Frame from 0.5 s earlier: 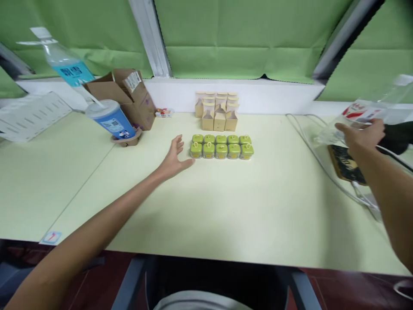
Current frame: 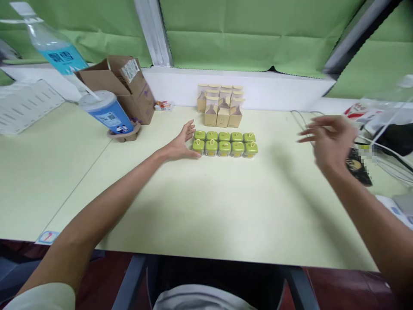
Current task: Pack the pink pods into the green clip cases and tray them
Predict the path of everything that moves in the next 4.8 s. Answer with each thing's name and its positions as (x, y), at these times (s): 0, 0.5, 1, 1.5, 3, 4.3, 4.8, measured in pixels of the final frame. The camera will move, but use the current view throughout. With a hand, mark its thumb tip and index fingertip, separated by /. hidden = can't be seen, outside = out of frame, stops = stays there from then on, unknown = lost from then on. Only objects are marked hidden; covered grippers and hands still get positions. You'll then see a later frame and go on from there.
green clip case: (200, 135) (198, 135) (198, 133) (200, 156) (201, 166) stops
green clip case: (198, 146) (199, 148) (199, 146) (199, 170) (198, 179) stops
left hand: (201, 159)/(195, 121) (202, 155)/(199, 123) (203, 156)/(200, 125) (202, 158)/(200, 123) (192, 132)/(196, 123) (214, 159)/(213, 118) (213, 158)/(215, 122)

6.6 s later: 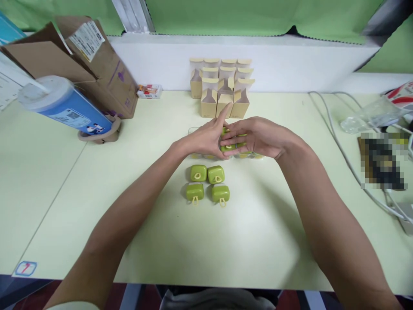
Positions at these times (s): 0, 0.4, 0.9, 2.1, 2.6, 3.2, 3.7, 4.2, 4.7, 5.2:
green clip case: (227, 133) (227, 132) (242, 161) (236, 175) stops
green clip case: (228, 147) (228, 149) (248, 181) (239, 197) stops
green clip case: (243, 133) (243, 133) (243, 133) (243, 133) (244, 138) (263, 155) (254, 175) stops
green clip case: (244, 153) (244, 153) (244, 153) (244, 153) (247, 150) (267, 176) (263, 196) stops
green clip case: (258, 134) (258, 134) (258, 134) (258, 134) (258, 134) (258, 134) (258, 134) (263, 136) (282, 121) (275, 174)
green clip case: (259, 149) (259, 149) (259, 149) (259, 149) (259, 149) (259, 149) (259, 149) (262, 149) (284, 141) (286, 195)
left hand: (228, 160)/(232, 100) (228, 160)/(232, 100) (227, 159)/(231, 99) (241, 162)/(246, 97) (244, 157)/(253, 97) (246, 160)/(252, 100) (243, 158)/(252, 100) (259, 158)/(270, 100) (258, 160)/(267, 98) (206, 112)/(195, 98)
right hand: (225, 130)/(224, 129) (225, 131)/(228, 130) (246, 160)/(243, 157) (263, 134)/(259, 129) (242, 134)/(243, 134) (275, 156)/(267, 154) (280, 162)/(269, 157) (264, 134)/(261, 130) (294, 119)/(294, 122) (295, 180)/(283, 176)

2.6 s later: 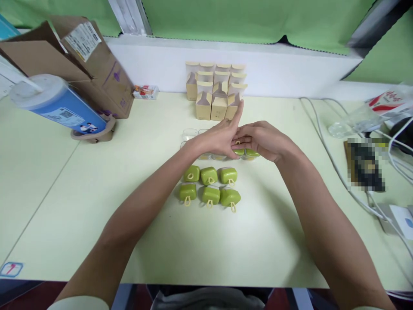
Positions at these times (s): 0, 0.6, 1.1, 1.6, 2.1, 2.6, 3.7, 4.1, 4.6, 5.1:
clear plastic compartment tray: (218, 156) (218, 156) (218, 156) (218, 156) (218, 156) (218, 156) (220, 146) (220, 145) stops
green clip case: (237, 139) (253, 157) (246, 176) stops
green clip case: (239, 152) (257, 177) (254, 196) stops
green clip case: (248, 137) (248, 137) (248, 137) (256, 139) (275, 125) (267, 176) stops
green clip case: (252, 153) (252, 153) (252, 153) (255, 151) (275, 144) (276, 196) (278, 203) stops
left hand: (237, 158)/(246, 100) (239, 161)/(245, 103) (236, 159)/(245, 104) (251, 160)/(262, 104) (251, 161)/(259, 102) (200, 114)/(189, 100) (208, 159)/(192, 115) (207, 157)/(192, 116) (208, 153)/(194, 115) (207, 157)/(191, 117)
right hand: (234, 136)/(235, 136) (263, 158)/(256, 155) (268, 164)/(259, 159) (256, 137)/(253, 132) (282, 122)/(282, 125) (283, 180)/(272, 177) (238, 161)/(250, 123) (235, 157)/(248, 141) (237, 154)/(248, 132) (245, 158)/(247, 131)

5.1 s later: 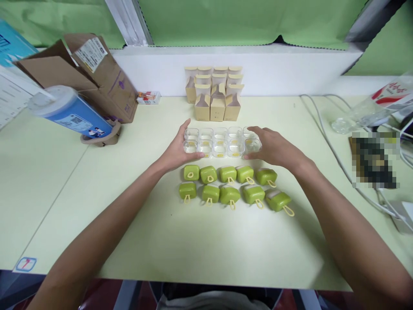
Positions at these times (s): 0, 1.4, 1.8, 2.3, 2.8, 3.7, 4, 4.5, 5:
green clip case: (191, 173) (191, 173) (194, 173) (191, 172) (191, 174) (191, 172) (191, 171) (190, 172) (240, 124)
green clip case: (187, 190) (187, 190) (187, 190) (187, 190) (187, 191) (193, 198) (187, 196) stops
green clip case: (254, 194) (254, 194) (254, 194) (254, 194) (254, 194) (243, 195) (247, 199) stops
green clip case: (279, 201) (279, 201) (279, 201) (279, 201) (279, 201) (258, 198) (270, 201) (267, 198) (267, 198)
left hand: (207, 157)/(191, 119) (184, 141)/(176, 126) (191, 173)/(197, 169) (191, 174)/(196, 166) (199, 194)/(202, 167) (214, 211)/(220, 185) (190, 176)/(195, 163) (198, 184)/(194, 160) (237, 143)/(247, 118)
right hand: (244, 157)/(246, 130) outside (279, 164)/(267, 163) (264, 170)/(259, 168) (274, 179)/(258, 164) (234, 206)/(228, 178) (256, 192)/(248, 176) (271, 184)/(259, 180) (218, 144)/(223, 110)

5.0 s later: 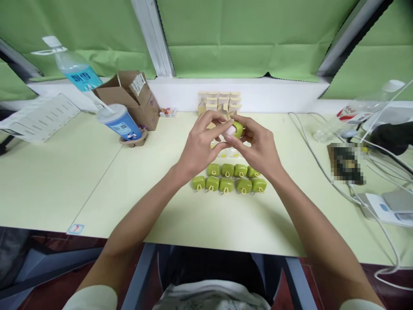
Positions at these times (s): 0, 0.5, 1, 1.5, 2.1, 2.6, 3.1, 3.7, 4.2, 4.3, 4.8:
green clip case: (237, 129) (234, 136) (235, 143) (236, 131) (199, 161) (199, 162) (200, 163) (202, 164) hidden hidden hidden
pink pod: (230, 131) (228, 140) (228, 141) (219, 124) (202, 116) (226, 137) (263, 136) (258, 142) stops
left hand: (235, 139)/(240, 125) (236, 146)/(235, 138) (237, 146)/(234, 137) (227, 131)/(220, 119) (213, 122)/(204, 111) (240, 141)/(233, 134) (196, 165)/(189, 163) (201, 159)/(197, 158) (211, 172)/(215, 170) (213, 172)/(216, 170) (214, 174)/(220, 168)
right hand: (224, 137)/(227, 121) (234, 134)/(225, 136) (235, 131)/(225, 139) (236, 129)/(232, 124) (197, 169)/(199, 163) (225, 142)/(226, 138) (263, 142)/(261, 131) (258, 145)/(255, 139) (260, 141)/(255, 140) (259, 140)/(254, 140) (271, 122)/(267, 122)

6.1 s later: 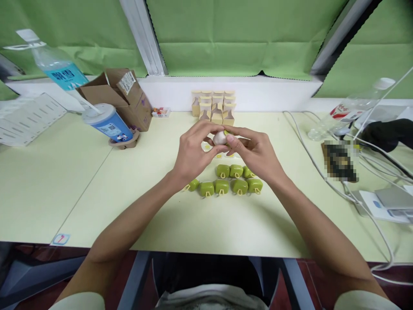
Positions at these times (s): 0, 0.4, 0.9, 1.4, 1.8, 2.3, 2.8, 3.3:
green clip case: (225, 135) (227, 144) (230, 149) (207, 164) (207, 166) (207, 166) hidden hidden
whitish pod: (219, 139) (222, 145) (221, 142) (207, 123) (215, 125) (260, 124) (259, 138) (265, 141)
left hand: (233, 144)/(228, 132) (232, 147)/(228, 145) (231, 143)/(221, 138) (209, 118)/(201, 116) (220, 129)/(209, 118) (228, 146)/(228, 148) (217, 174)/(230, 170) (219, 170)/(227, 165)
right hand: (222, 137)/(218, 131) (230, 140)/(221, 144) (224, 132)/(220, 138) (206, 170)/(206, 163) (225, 129)/(219, 136) (254, 133)/(256, 120) (263, 143)/(257, 135) (263, 144)/(260, 130)

